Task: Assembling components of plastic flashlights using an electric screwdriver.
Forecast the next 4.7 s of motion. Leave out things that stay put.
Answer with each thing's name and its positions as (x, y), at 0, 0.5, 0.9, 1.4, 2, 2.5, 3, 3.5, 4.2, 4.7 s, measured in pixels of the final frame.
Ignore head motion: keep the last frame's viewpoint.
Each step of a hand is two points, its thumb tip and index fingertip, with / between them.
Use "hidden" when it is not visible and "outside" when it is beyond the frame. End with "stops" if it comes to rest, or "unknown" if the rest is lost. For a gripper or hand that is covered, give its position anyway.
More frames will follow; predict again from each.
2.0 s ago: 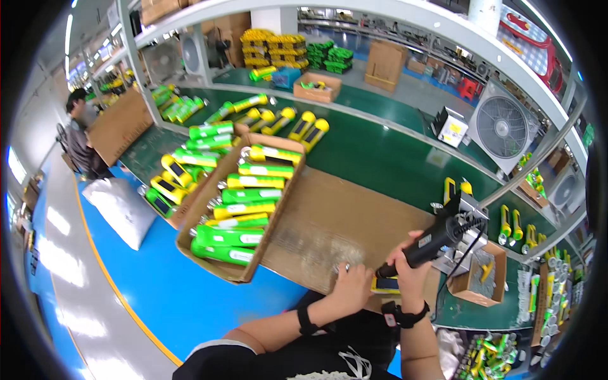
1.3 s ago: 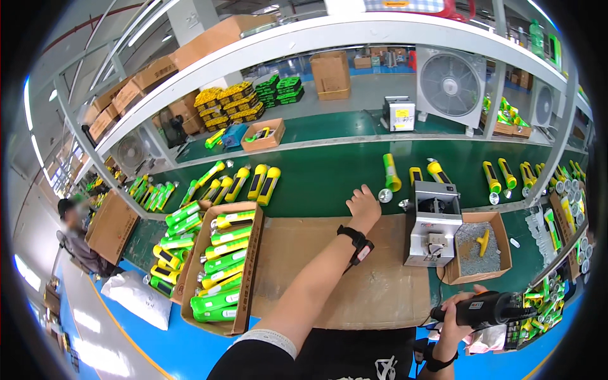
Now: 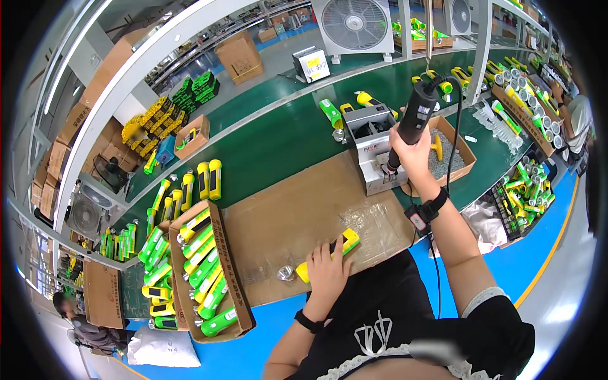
black electric screwdriver: (414, 119) (416, 205) (406, 207) (432, 200) (419, 122) (421, 207) (403, 208) (435, 173) (413, 155) (395, 188)
left hand: (340, 258)/(336, 239) (347, 250)/(351, 231) (351, 252)/(353, 233) (376, 236)/(374, 231) (370, 200)/(355, 186) (361, 241)/(351, 225) (364, 243)/(353, 225) (364, 240)/(353, 227) (366, 243)/(355, 230) (367, 245)/(355, 230)
right hand: (389, 130)/(402, 116) (381, 215)/(394, 183) (377, 216)/(390, 186) (420, 209)/(425, 165) (390, 139)/(399, 111) (395, 217)/(407, 178) (373, 220)/(383, 189) (406, 173)/(425, 138) (392, 162)/(400, 130) (365, 203)/(373, 175)

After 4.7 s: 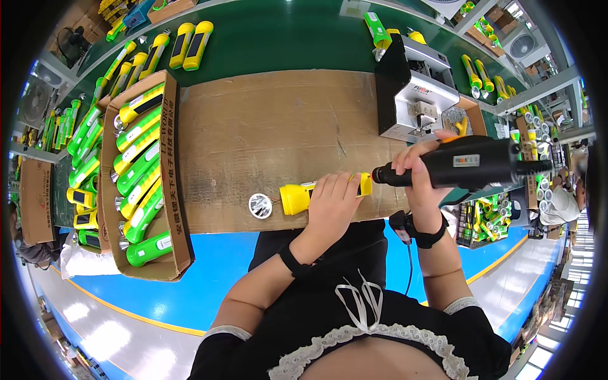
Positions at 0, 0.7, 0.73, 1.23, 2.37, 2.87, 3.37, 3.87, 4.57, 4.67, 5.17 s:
black electric screwdriver: (456, 164) (510, 139) (509, 135) (485, 136) (421, 194) (494, 122) (490, 102) (439, 174) (392, 145) (384, 138) (474, 167)
green and yellow flashlight: (326, 192) (330, 189) (331, 188) (338, 183) (335, 183) (346, 181) (345, 183) (331, 187) (329, 183) (325, 182) (332, 138)
left hand: (361, 197)/(358, 176) (349, 203)/(345, 173) (340, 203)/(336, 174) (328, 196)/(323, 171) (332, 194)/(328, 170) (329, 194)/(324, 171) (330, 194)/(323, 170) (332, 195)/(324, 171) (329, 190)/(323, 165) (325, 190)/(319, 164) (319, 160)/(301, 142)
right hand: (409, 158)/(435, 131) (491, 116)/(517, 108) (488, 113)/(514, 104) (460, 125)/(479, 100) (375, 188)/(412, 151) (475, 105)/(498, 98) (463, 92)/(485, 80) (389, 163)/(424, 125) (341, 156)/(363, 118) (333, 152)/(350, 118) (428, 153)/(463, 120)

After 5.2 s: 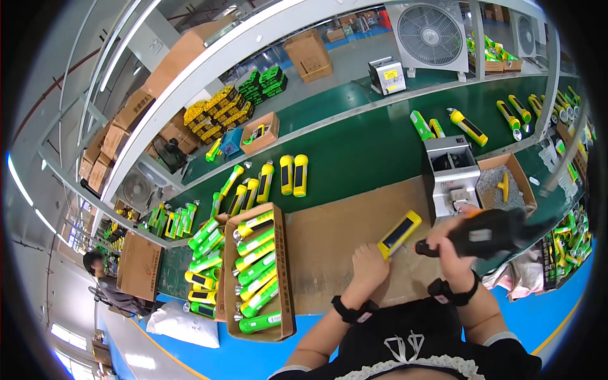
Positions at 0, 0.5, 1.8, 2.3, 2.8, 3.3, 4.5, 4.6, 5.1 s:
black electric screwdriver: (475, 236) (521, 230) (505, 195) (503, 183) (480, 255) (473, 259) (489, 167) (497, 183) (509, 221)
green and yellow flashlight: (394, 239) (375, 158) stops
green and yellow flashlight: (300, 176) (297, 174) (393, 277) (394, 276) (392, 276) (391, 276) (400, 271) (397, 274) (392, 275)
left hand: (391, 257)/(375, 246) (301, 185)/(290, 178) (402, 286)/(393, 267) (403, 285)/(395, 268) (404, 284)/(395, 266) (404, 284)/(395, 266) (419, 270)/(415, 247) (417, 282)/(413, 261) (414, 278)/(411, 263)
right hand: (435, 241)/(459, 204) (496, 223)/(519, 199) (480, 190)/(499, 167) (481, 180)/(495, 156) (460, 253)/(480, 217) (455, 259)/(475, 225) (464, 185)/(473, 156) (470, 199)/(478, 168) (492, 214)/(515, 181)

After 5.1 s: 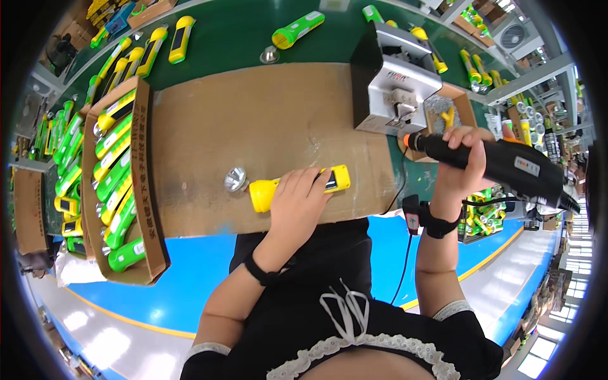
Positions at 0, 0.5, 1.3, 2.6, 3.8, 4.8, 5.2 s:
black electric screwdriver: (492, 161) (473, 95) (427, 192) (467, 182) (499, 138) (410, 199) (400, 200)
green and yellow flashlight: (300, 187) (300, 190) (301, 191) (304, 192) (303, 185) (318, 178) (318, 179)
left hand: (328, 194)/(327, 172) (328, 197)/(329, 170) (338, 195)/(333, 166) (337, 194)/(333, 169) (329, 196)/(321, 170) (312, 193)/(305, 167) (313, 194)/(305, 167)
right hand: (477, 141)/(506, 120) (446, 88)/(463, 63) (396, 187)/(431, 149) (441, 166)/(474, 126) (467, 110)/(495, 97) (360, 194)/(406, 136) (359, 195)/(405, 138)

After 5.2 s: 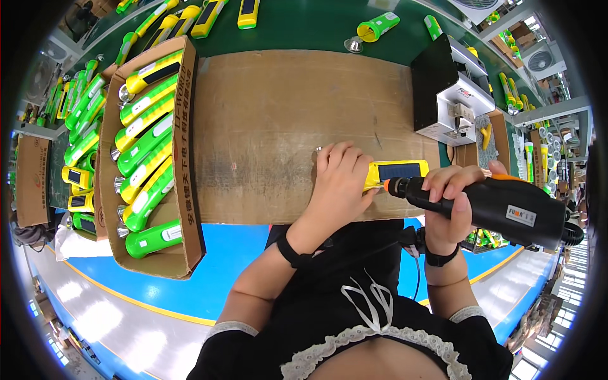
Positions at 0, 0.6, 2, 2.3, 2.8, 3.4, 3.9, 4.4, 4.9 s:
black electric screwdriver: (485, 204) (476, 179) (525, 117) (528, 154) (517, 131) (481, 163) (449, 129) (540, 188) (524, 181)
green and yellow flashlight: (380, 174) (378, 177) (388, 180) (384, 177) (381, 179) (379, 179) (383, 182) (349, 53) (387, 23)
green and yellow flashlight: (249, 9) (249, 9) (249, 9) (249, 9) (249, 9) (249, 9) (249, 9) (249, 9) outside
left hand: (372, 188)/(371, 161) (372, 188)/(370, 161) (363, 193)/(371, 163) (374, 189)/(370, 161) (374, 191)/(371, 164) (376, 190)/(373, 163) (366, 191)/(366, 161) (333, 90)/(310, 76) (262, 29)/(257, 10)
right hand: (457, 197)/(489, 154) (432, 177)/(465, 135) (510, 100)/(524, 91) (518, 129)/(536, 119) (505, 117)/(517, 101) (446, 151)/(476, 117) (402, 140)/(420, 109) (520, 168)/(537, 149) (509, 159)/(526, 153)

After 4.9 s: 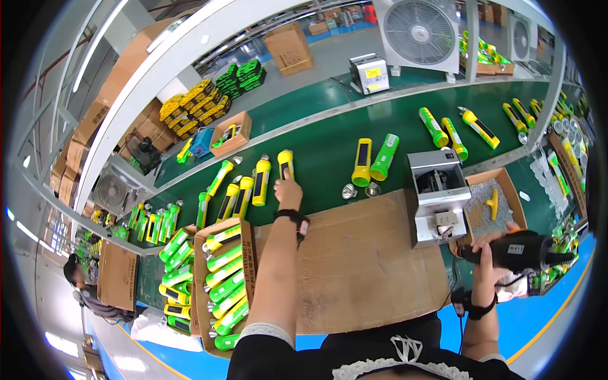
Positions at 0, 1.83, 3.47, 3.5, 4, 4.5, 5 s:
black electric screwdriver: (508, 252) (446, 273) (459, 261) (459, 261) (444, 257) (432, 247) (447, 252)
green and yellow flashlight: (287, 169) (366, 297) (366, 302) (365, 302) (361, 300) (362, 301) (367, 302)
left hand: (296, 185)/(287, 169) (392, 296)/(376, 282) (368, 305)/(362, 287) (368, 305)/(362, 287) (369, 304)/(362, 287) (372, 303)/(363, 284) (374, 303)/(367, 284)
right hand: (483, 244)/(509, 221) (412, 281)/(425, 260) (420, 268)/(438, 240) (419, 268)/(437, 240) (414, 266)/(429, 238) (406, 262)/(411, 240) (423, 259)/(435, 230)

